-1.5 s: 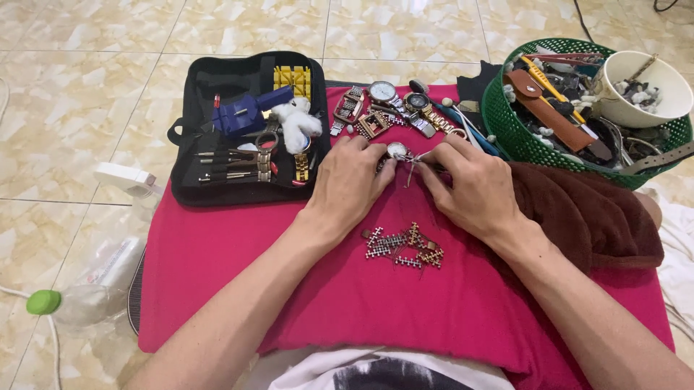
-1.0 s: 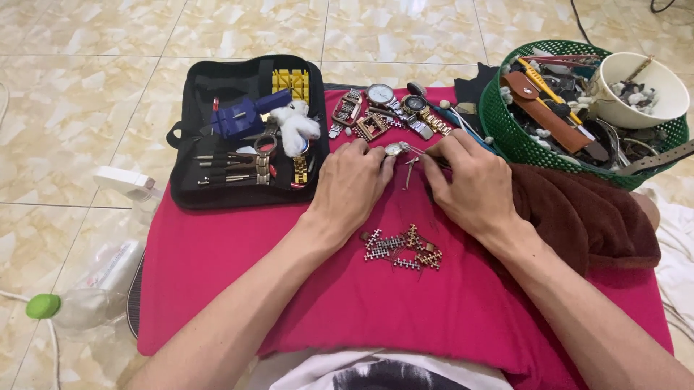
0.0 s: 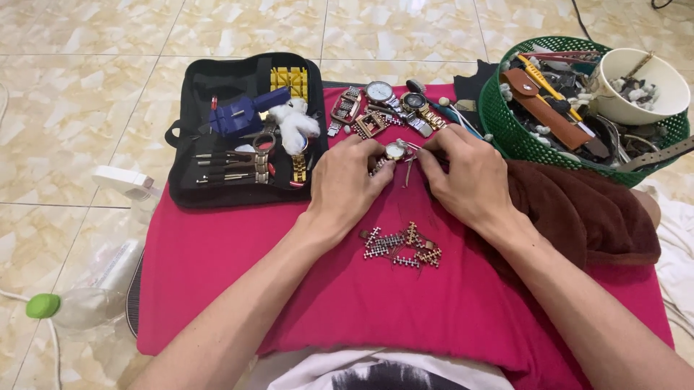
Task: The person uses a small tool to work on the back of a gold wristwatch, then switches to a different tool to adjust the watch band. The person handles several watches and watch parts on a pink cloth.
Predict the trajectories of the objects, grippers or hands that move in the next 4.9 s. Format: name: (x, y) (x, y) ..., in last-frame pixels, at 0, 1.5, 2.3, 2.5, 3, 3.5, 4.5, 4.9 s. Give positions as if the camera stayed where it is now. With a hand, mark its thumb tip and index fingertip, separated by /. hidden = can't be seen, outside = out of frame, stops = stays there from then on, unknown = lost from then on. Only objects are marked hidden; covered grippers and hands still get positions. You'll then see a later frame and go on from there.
small cotton ball: (400, 143) (402, 158) (401, 154) (402, 154) (402, 158) (394, 150) (389, 139) (390, 140)
left hand: (391, 165)/(384, 156) (390, 166)/(380, 159) (392, 162)/(376, 158) (392, 162)/(377, 158) (391, 163)/(376, 157) (394, 156)/(388, 148) (383, 141)/(393, 129) (387, 143)/(395, 133)
right hand: (420, 152)/(427, 151) (414, 159)/(419, 153) (418, 157)/(424, 153) (414, 161)/(420, 157) (414, 162)/(421, 158) (421, 156)/(420, 154) (424, 153)/(415, 142) (423, 151)/(417, 140)

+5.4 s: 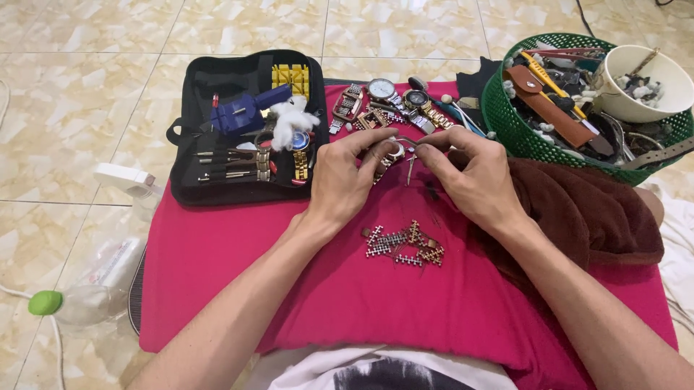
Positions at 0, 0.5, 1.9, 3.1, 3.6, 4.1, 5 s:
metal tweezers: (412, 142) (412, 142) (228, 138) (178, 152) (180, 152) (181, 151) (217, 141)
small cotton ball: (393, 138) (393, 136) (200, 131) (153, 146) (156, 145) (159, 145) (191, 137)
clear spray bottle with white trigger: (138, 197) (138, 197) (115, 182) (116, 159) (120, 157) (128, 155) (133, 169)
left hand: (392, 141)/(400, 131) (388, 142)/(398, 127) (147, 186)/(74, 143) (166, 167)/(96, 131) (163, 168)/(102, 127) (163, 170)/(112, 129) (190, 167)/(113, 139)
right hand: (422, 149)/(418, 139) (424, 147)/(418, 137) (244, 151)/(234, 140) (193, 156)/(188, 148) (195, 156)/(190, 148) (198, 155)/(192, 149) (234, 148)/(227, 144)

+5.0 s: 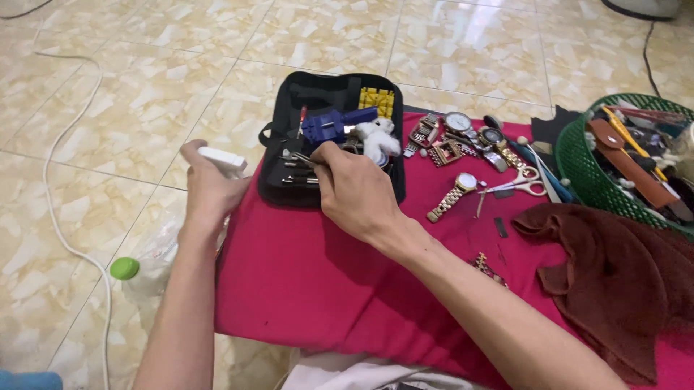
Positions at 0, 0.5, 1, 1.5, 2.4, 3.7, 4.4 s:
metal tweezers: (307, 159) (449, 171) (492, 178) (490, 185) (491, 192) (493, 183) (497, 188)
small cotton ball: (286, 153) (423, 156) (470, 172) (469, 178) (471, 184) (472, 177) (477, 181)
clear spray bottle with white trigger: (226, 171) (257, 194) stops
left hand: (266, 176)/(208, 142) (254, 168)/(238, 145) (461, 223)/(429, 203) (454, 209)/(438, 200) (450, 213)/(435, 207) stops
right hand: (321, 168)/(314, 162) (457, 177)/(445, 167) (506, 187)/(501, 178) (502, 194)/(497, 185) (502, 198)/(500, 192) (504, 191)/(500, 183) (509, 195)/(503, 189)

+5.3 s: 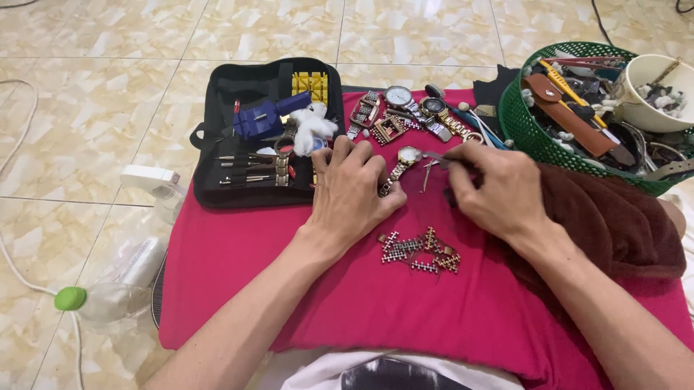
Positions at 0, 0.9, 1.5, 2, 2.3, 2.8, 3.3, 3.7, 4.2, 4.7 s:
metal tweezers: (437, 156) (431, 155) (424, 146) (438, 140) (436, 148) (429, 154) (414, 170) (411, 171) (424, 163) (414, 168)
small cotton ball: (416, 153) (409, 150) (403, 141) (420, 137) (416, 143) (408, 149) (394, 169) (393, 170) (407, 158) (397, 165)
right hand: (450, 165)/(446, 158) (443, 162)/(439, 155) (436, 156)/(432, 147) (452, 150)/(447, 141) (451, 158)/(445, 146) (440, 165)/(433, 154) (428, 180)/(422, 171) (428, 182)/(422, 173) (438, 175)/(435, 163) (429, 182)/(425, 170)

